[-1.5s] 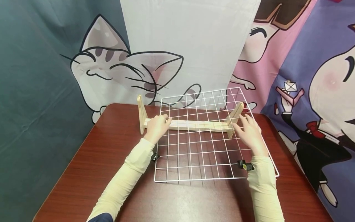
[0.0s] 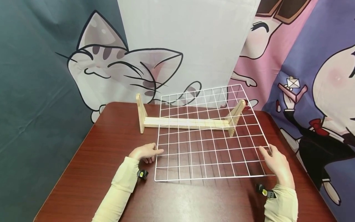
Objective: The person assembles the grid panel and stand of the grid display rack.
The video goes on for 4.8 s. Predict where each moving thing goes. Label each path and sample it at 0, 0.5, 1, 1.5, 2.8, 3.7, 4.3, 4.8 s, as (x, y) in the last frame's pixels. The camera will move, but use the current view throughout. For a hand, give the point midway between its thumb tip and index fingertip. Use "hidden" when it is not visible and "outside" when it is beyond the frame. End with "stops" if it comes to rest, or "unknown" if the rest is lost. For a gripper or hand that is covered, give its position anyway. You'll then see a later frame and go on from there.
white wire grid panel: (209, 126) (209, 126) (208, 126) (210, 120) (213, 114) (218, 99) (220, 89) (216, 79)
left hand: (158, 154) (159, 160) (158, 159) (156, 155) (156, 143) (152, 132) (149, 123) (144, 114)
right hand: (266, 147) (267, 147) (271, 148) (274, 146) (276, 146) (270, 141) (267, 135) (266, 127)

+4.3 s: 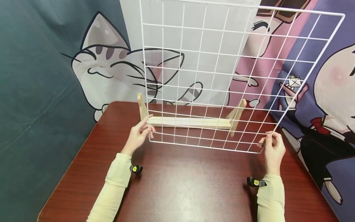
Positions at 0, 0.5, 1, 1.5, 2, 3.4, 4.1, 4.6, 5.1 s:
white wire grid panel: (221, 88) (217, 78) (215, 74) (212, 65) (213, 56) (206, 40) (201, 33) (198, 39) (195, 40)
left hand: (151, 122) (146, 113) (144, 112) (142, 106) (143, 100) (136, 78) (134, 73) (133, 76) (134, 79)
right hand: (268, 134) (266, 126) (264, 120) (264, 113) (265, 108) (260, 85) (258, 79) (252, 81) (251, 83)

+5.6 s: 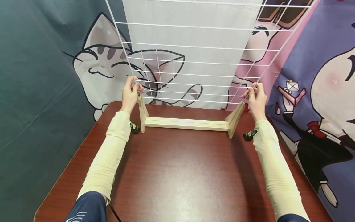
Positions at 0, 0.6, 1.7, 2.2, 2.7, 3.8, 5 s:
white wire grid panel: (197, 46) (198, 48) (198, 53) (197, 54) (196, 55) (196, 59) (197, 65)
left hand: (137, 81) (137, 80) (139, 87) (138, 87) (137, 89) stops
right hand: (251, 87) (250, 89) (247, 93) (247, 94) (248, 96) (248, 99) (247, 104)

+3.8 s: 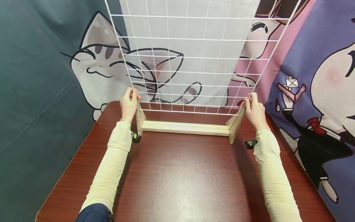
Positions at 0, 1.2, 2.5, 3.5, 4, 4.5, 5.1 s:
white wire grid panel: (194, 57) (196, 63) (194, 65) (193, 67) stops

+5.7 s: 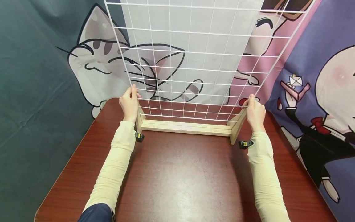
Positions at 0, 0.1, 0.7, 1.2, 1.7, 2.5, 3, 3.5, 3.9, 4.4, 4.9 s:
white wire grid panel: (194, 68) (194, 68) (194, 70) (194, 70) (196, 73) (196, 73) (195, 74) (195, 76) stops

